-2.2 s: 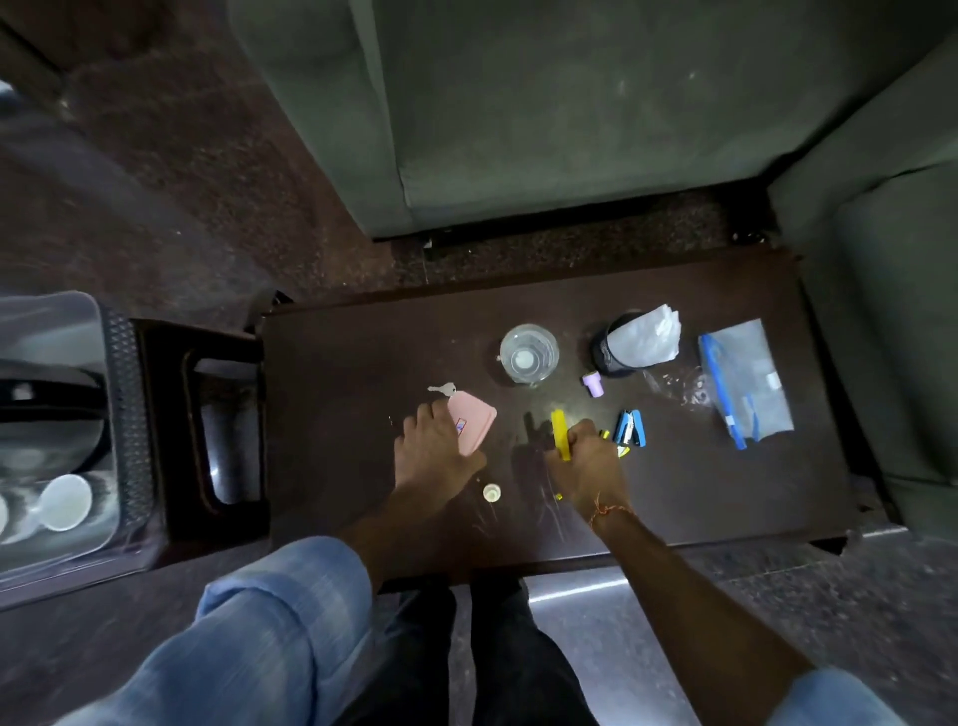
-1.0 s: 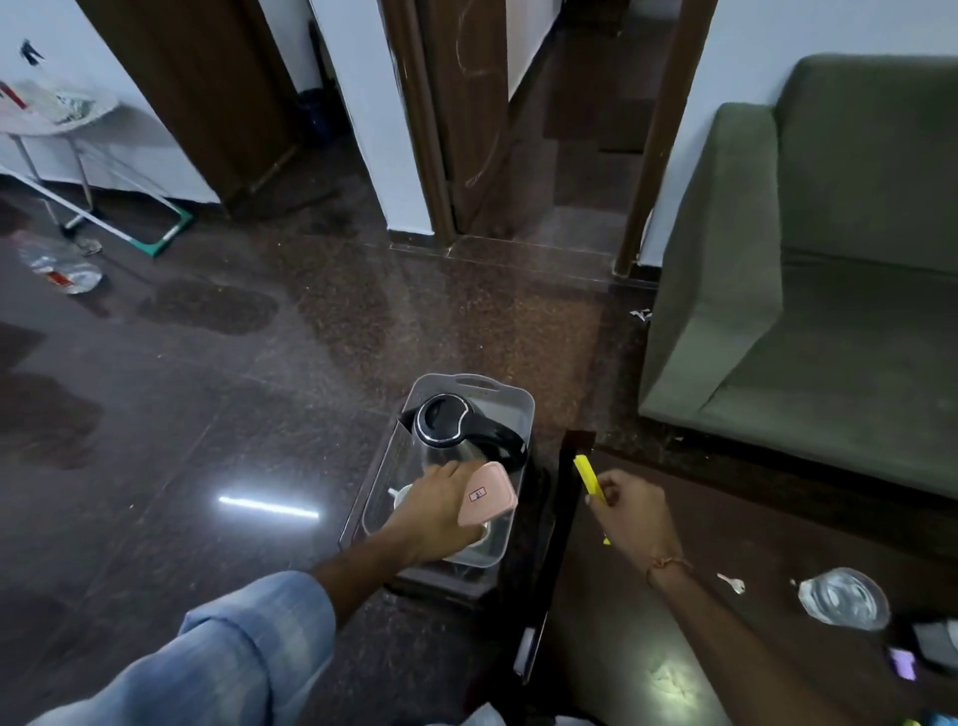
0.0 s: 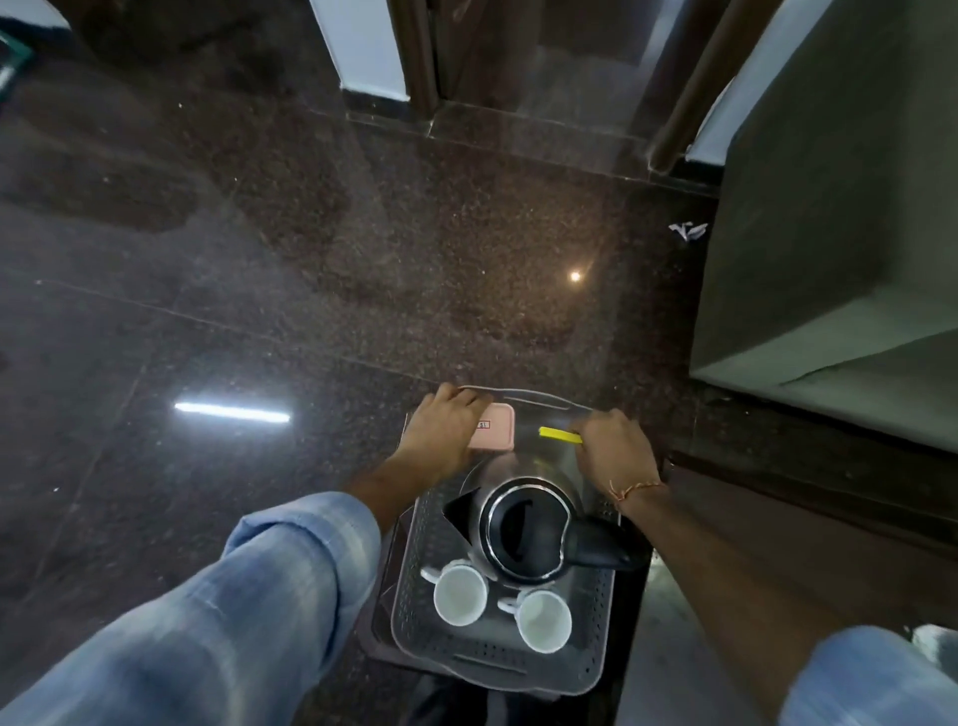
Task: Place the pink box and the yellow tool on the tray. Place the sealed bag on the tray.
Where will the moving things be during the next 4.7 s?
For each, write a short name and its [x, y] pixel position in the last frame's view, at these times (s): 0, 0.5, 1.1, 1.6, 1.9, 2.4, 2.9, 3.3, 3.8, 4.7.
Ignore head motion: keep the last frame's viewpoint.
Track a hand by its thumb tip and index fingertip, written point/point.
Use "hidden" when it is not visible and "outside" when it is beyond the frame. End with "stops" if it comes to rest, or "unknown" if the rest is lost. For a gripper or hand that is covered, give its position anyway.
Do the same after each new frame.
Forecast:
yellow tool: [561, 436] [552, 440] [578, 455] stops
left hand: [474, 450]/[486, 395] [472, 434]/[489, 396] outside outside outside outside outside outside outside outside
right hand: [588, 437]/[571, 428] [585, 441]/[574, 425] outside outside outside outside outside outside outside outside

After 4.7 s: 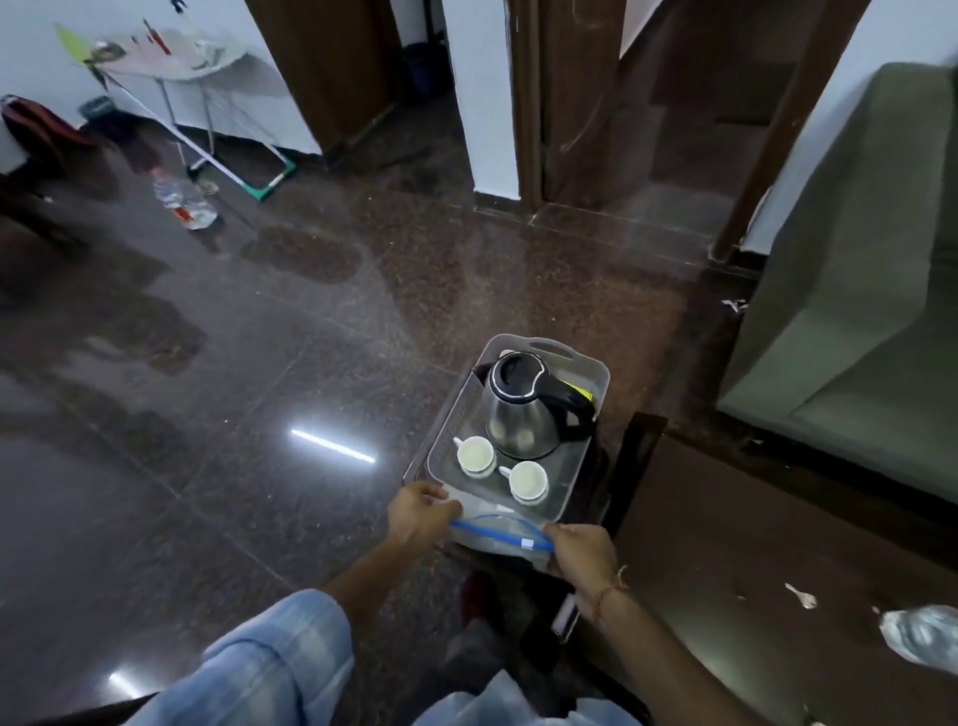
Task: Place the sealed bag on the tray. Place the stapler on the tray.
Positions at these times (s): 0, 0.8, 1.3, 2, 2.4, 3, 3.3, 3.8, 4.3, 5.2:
clear zip bag with blue seal: [497, 527] [495, 492] [462, 465] [479, 476] stops
blue stapler bunch: outside outside outside outside outside outside outside outside outside [733, 486]
small silver key: [802, 596] [802, 596] [802, 596] [802, 596] [802, 596] [796, 603] [792, 606] [787, 612] [812, 648] [552, 487]
left hand: [459, 510]/[447, 503] [461, 445]/[446, 458] [531, 509]/[522, 487] outside [874, 665]/[872, 657] [818, 621]/[820, 600] [822, 621]/[823, 610] [790, 624]/[800, 611] [820, 654]/[834, 646] [564, 505]/[564, 486]
right hand: [543, 529]/[535, 544] [537, 483]/[534, 495] [665, 632]/[657, 628] outside outside outside outside outside outside [711, 495]/[743, 468]

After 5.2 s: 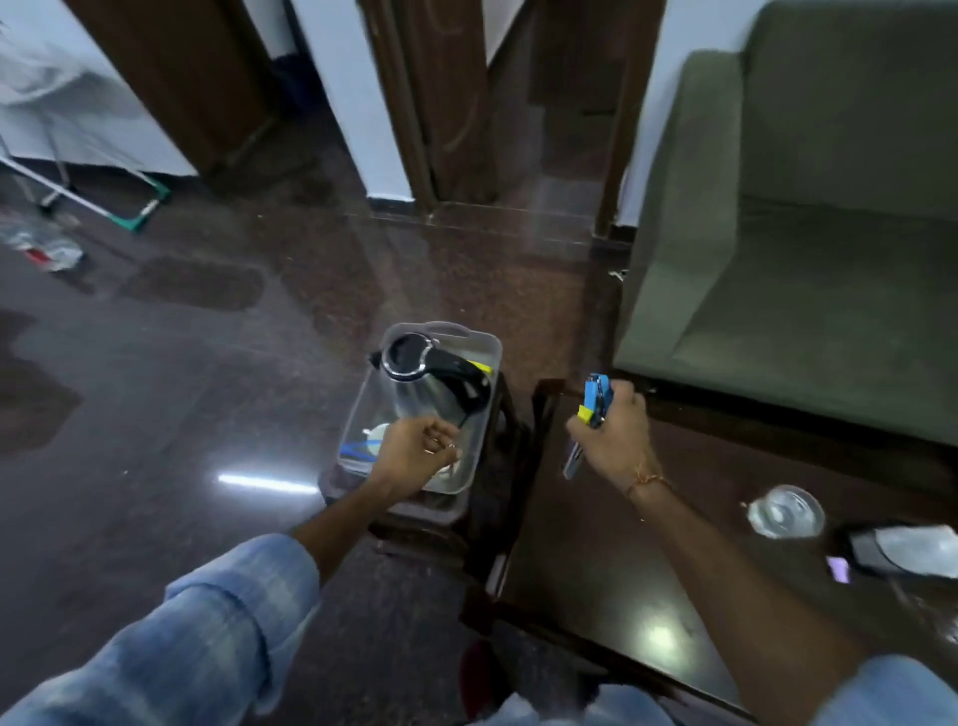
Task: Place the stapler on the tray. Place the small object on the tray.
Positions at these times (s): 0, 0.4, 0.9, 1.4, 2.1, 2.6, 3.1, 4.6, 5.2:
blue stapler bunch: [591, 410] [507, 316] [440, 320] [448, 348] [457, 353] stops
small silver key: [446, 446] [346, 377] hidden hidden hidden hidden hidden hidden hidden
small purple object: [838, 569] [838, 569] [838, 569] [838, 569] [838, 569] [838, 569] [838, 569] [808, 606] [512, 446]
small white cap: [715, 617] [715, 617] [715, 617] [715, 617] [715, 617] [715, 617] [715, 617] [707, 579] [386, 458]
left hand: [457, 459]/[454, 442] [350, 380]/[349, 367] [351, 370]/[359, 362] [380, 379]/[388, 377] [372, 370]/[381, 367] [451, 281]/[443, 267] [705, 534]/[700, 517] [703, 581]/[709, 585] [375, 465]/[384, 457]
right hand: [574, 421]/[597, 394] [493, 328]/[509, 295] [433, 335]/[435, 308] [446, 358]/[447, 341] [477, 344]/[476, 329] [741, 425]/[744, 406] outside [809, 615]/[809, 605] [508, 445]/[514, 450]

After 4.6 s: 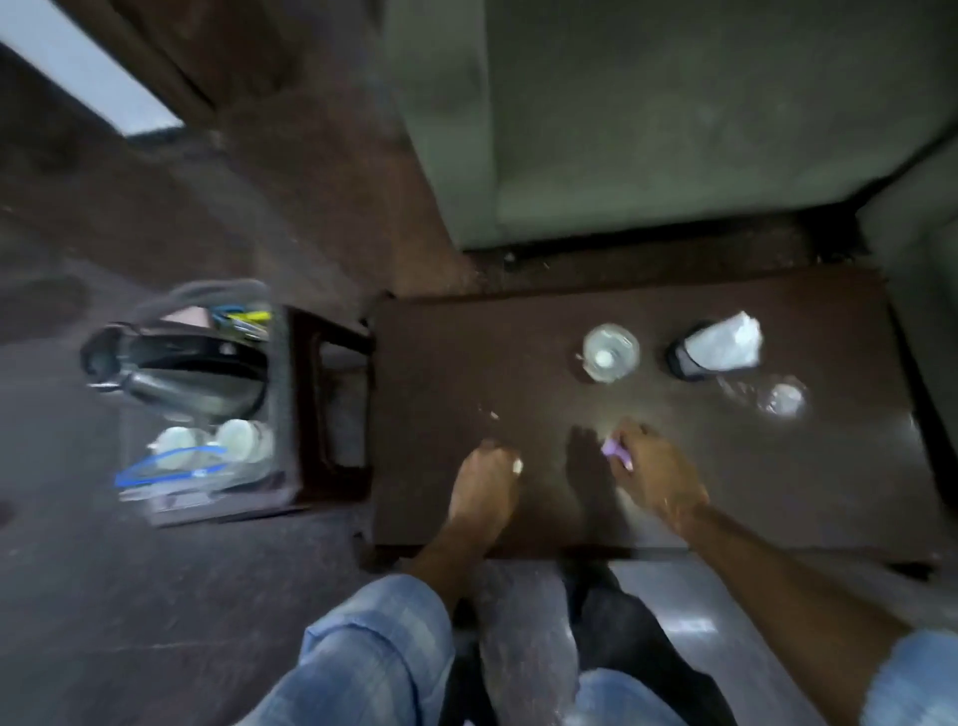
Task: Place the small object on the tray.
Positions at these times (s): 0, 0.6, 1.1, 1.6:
small purple object: [617, 452] [248, 424] [239, 404] [240, 401]
small white cap: [518, 466] [118, 492] [115, 431] [148, 414]
left hand: [508, 473]/[518, 472] [87, 513]/[110, 494] [94, 438]/[107, 441] [133, 424]/[145, 412]
right hand: [616, 461]/[614, 452] [227, 431]/[238, 433] [220, 403]/[229, 408] [221, 397]/[234, 404]

